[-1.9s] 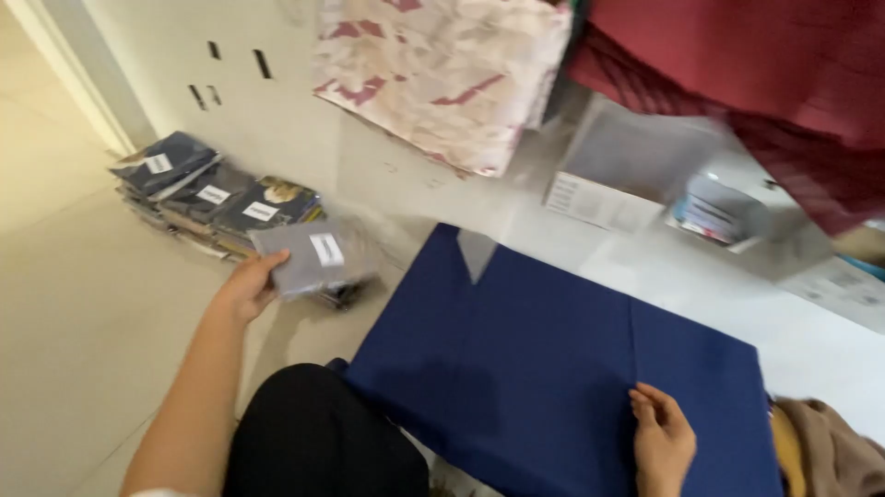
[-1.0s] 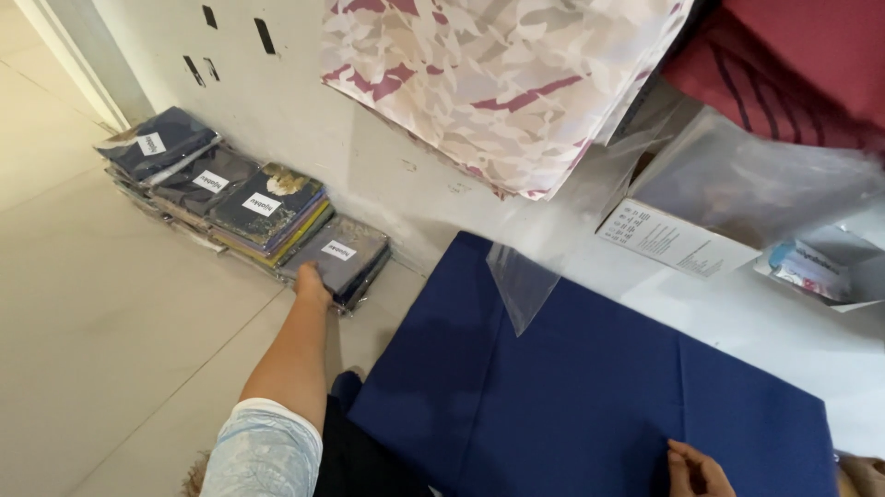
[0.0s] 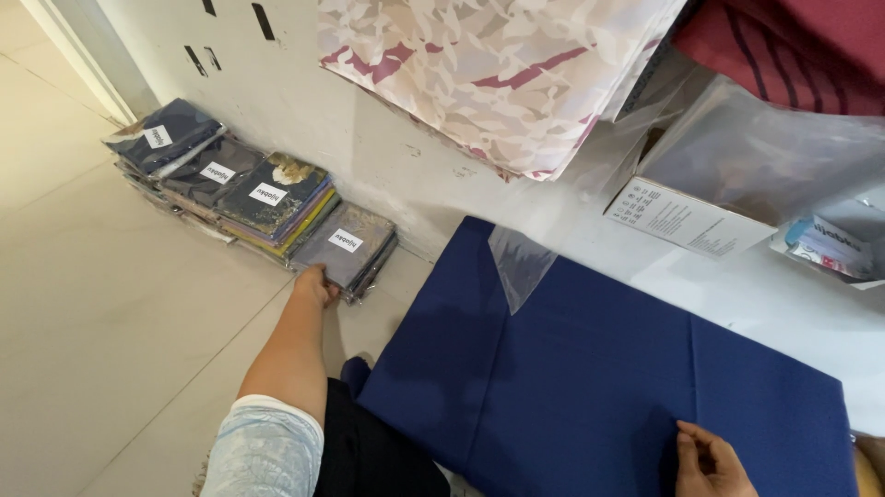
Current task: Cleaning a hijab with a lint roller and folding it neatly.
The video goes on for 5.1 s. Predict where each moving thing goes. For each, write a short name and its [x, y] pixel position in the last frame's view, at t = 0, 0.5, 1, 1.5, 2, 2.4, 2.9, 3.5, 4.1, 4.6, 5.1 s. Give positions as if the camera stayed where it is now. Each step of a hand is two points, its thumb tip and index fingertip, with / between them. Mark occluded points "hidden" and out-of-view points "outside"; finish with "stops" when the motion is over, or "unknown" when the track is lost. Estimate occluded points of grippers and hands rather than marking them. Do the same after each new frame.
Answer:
grey hijab in labelled plastic packet: [342, 244] [343, 246] [342, 246] [344, 245] [342, 244] [340, 246] [345, 263] stops
left hand: [321, 263]/[329, 272] [320, 261]/[328, 271] [318, 264]/[324, 270] [319, 265]/[323, 270] [318, 262]/[323, 268] [315, 265]/[320, 269] [315, 246]/[286, 253] [552, 347]/[552, 325] [649, 408]/[653, 386] [640, 399]/[647, 383] [682, 452]/[686, 407]
right hand: [686, 438]/[688, 433] [687, 438]/[686, 437] [686, 438]/[686, 435] [687, 439]/[688, 435] [687, 440]/[687, 437] [687, 437]/[687, 436] [673, 433]/[673, 426] outside outside outside outside

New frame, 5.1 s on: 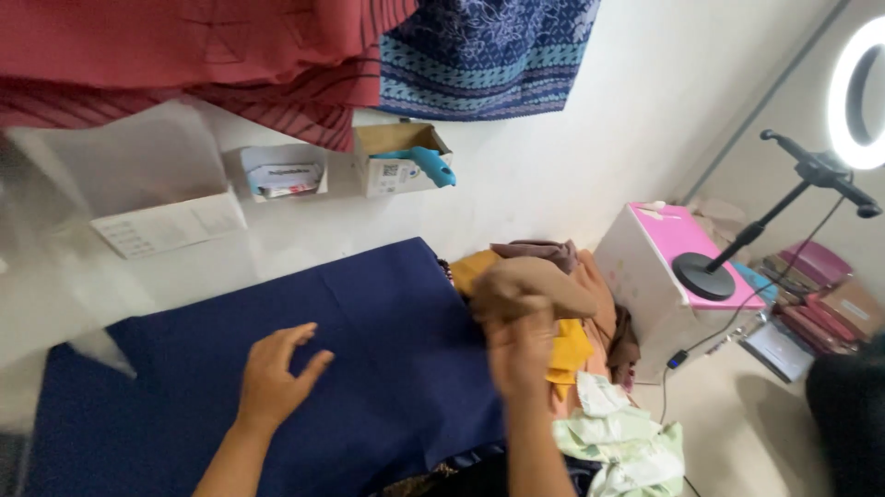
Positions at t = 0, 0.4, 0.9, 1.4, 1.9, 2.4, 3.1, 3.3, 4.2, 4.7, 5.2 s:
brown hijab: [530, 286] [414, 357] [274, 358] [285, 419] [238, 463] [248, 491] [286, 451] [289, 446] [339, 409] stops
left hand: [329, 358]/[310, 328] [286, 376]/[290, 347] outside/[25, 350] [87, 419]/[118, 398] [102, 416]/[146, 400] [216, 482]/[233, 440] [165, 479]/[167, 451] [128, 459]/[135, 413] [256, 416]/[250, 390] [253, 415]/[246, 390] [251, 415]/[242, 413]
right hand: [527, 310]/[522, 301] [345, 452]/[329, 416] [495, 330]/[494, 308] outside/[343, 466] [308, 437]/[319, 410] [311, 412]/[306, 393] [365, 358]/[371, 316] [384, 348]/[375, 345] [402, 318]/[406, 321] [406, 304]/[408, 306] [407, 306]/[408, 306]

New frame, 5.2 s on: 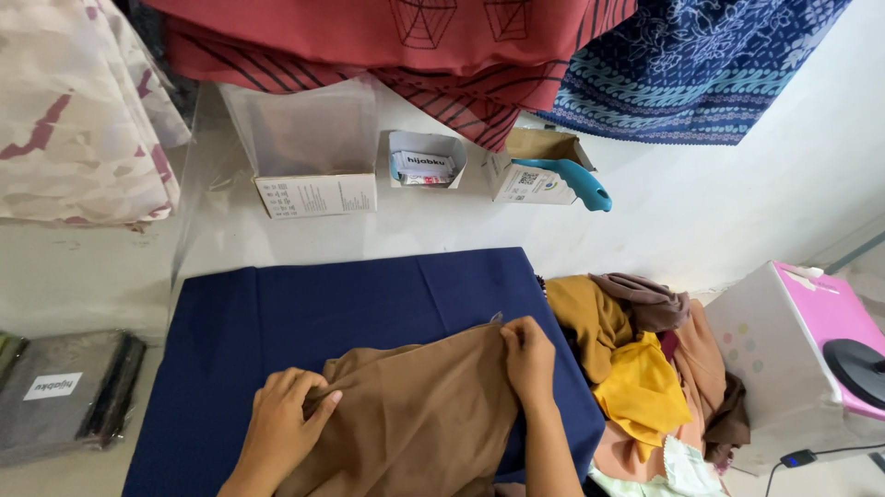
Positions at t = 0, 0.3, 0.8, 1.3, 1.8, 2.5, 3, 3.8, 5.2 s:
brown hijab: [415, 417] [426, 427] [417, 485] outside hidden [417, 462] [395, 375] [378, 395] [389, 395]
blue lint roller: [574, 178] [574, 178] [574, 178] [574, 178] [574, 178] [574, 178] [574, 178] [574, 178] [424, 424]
left hand: [336, 400]/[327, 394] [337, 421]/[309, 442] outside outside unknown
right hand: [508, 332]/[509, 333] [553, 340]/[560, 323] [649, 364]/[661, 353] [631, 352]/[622, 331] unknown

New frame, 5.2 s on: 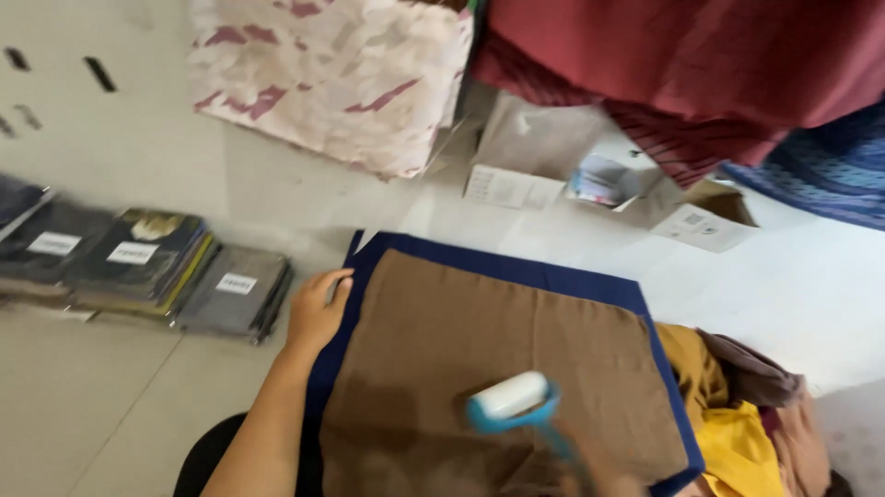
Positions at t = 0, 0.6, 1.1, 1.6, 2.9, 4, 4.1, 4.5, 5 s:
blue lint roller: [517, 407] [372, 288] [452, 385] [405, 268] [544, 427] [566, 352] [559, 311] [573, 376] [609, 343]
left hand: [349, 284]/[349, 272] [334, 272]/[341, 266] [363, 296]/[365, 281] [356, 302]/[364, 286] [410, 325]/[406, 293] [404, 332]/[400, 298] stops
right hand: [568, 429]/[574, 447] [385, 318]/[384, 296] [479, 435]/[473, 401] [418, 293]/[419, 275] [563, 479]/[563, 448] [579, 403]/[588, 367] [570, 348]/[577, 322] [586, 435]/[593, 395] [619, 379]/[630, 354]

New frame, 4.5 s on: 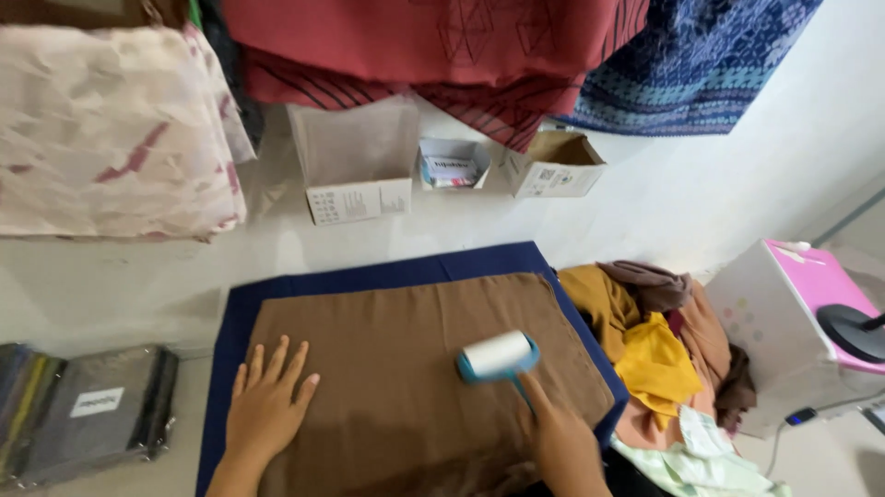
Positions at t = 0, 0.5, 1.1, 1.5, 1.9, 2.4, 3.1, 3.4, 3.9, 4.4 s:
blue lint roller: [499, 360] [522, 315] [571, 411] [555, 319] [542, 293] [601, 391] [532, 270] [545, 252] [584, 162] [604, 186]
right hand: [527, 414]/[522, 373] [540, 347]/[543, 319] [601, 464]/[599, 424] [572, 346]/[576, 322] [561, 313]/[562, 291] [634, 428]/[630, 397] [556, 278]/[552, 266] [576, 275]/[571, 252] [627, 187]/[622, 167] [673, 217]/[652, 214]

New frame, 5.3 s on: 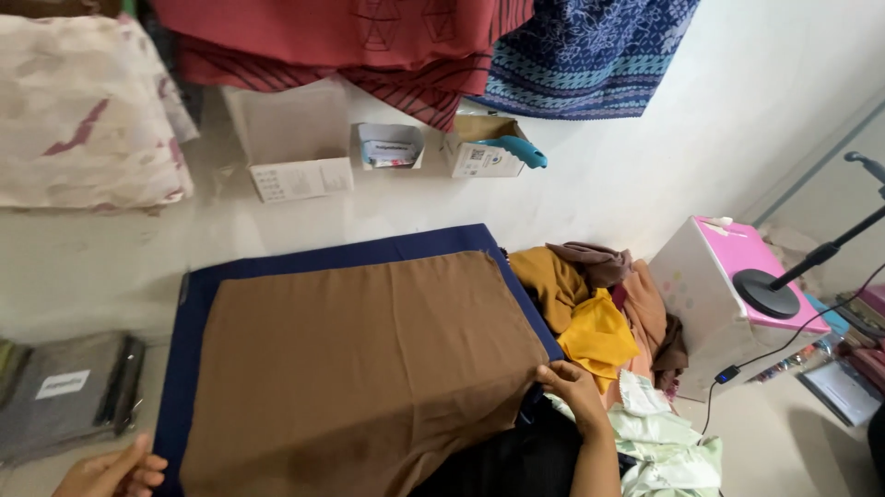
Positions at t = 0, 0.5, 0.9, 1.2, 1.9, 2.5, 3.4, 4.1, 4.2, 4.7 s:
brown hijab: [362, 370] [367, 373] [364, 381] [374, 377] [379, 380] [369, 389] [367, 322] [359, 318] stops
left hand: [145, 443]/[159, 469] [196, 455]/[182, 490] [210, 481]/[203, 492] [212, 485]/outside [215, 494]/outside [184, 485]/outside [203, 273]/[197, 280] [219, 265]/[209, 275] [219, 269]/[207, 279] [205, 328]/[184, 317]
right hand: [542, 372]/[540, 374] [547, 375]/[545, 380] [550, 378]/[559, 376] [548, 382]/[547, 373] [553, 382]/[554, 370] [561, 386]/[557, 387] [490, 216]/[491, 221] [473, 227]/[481, 230] [472, 230]/[484, 227] [534, 305]/[535, 320]

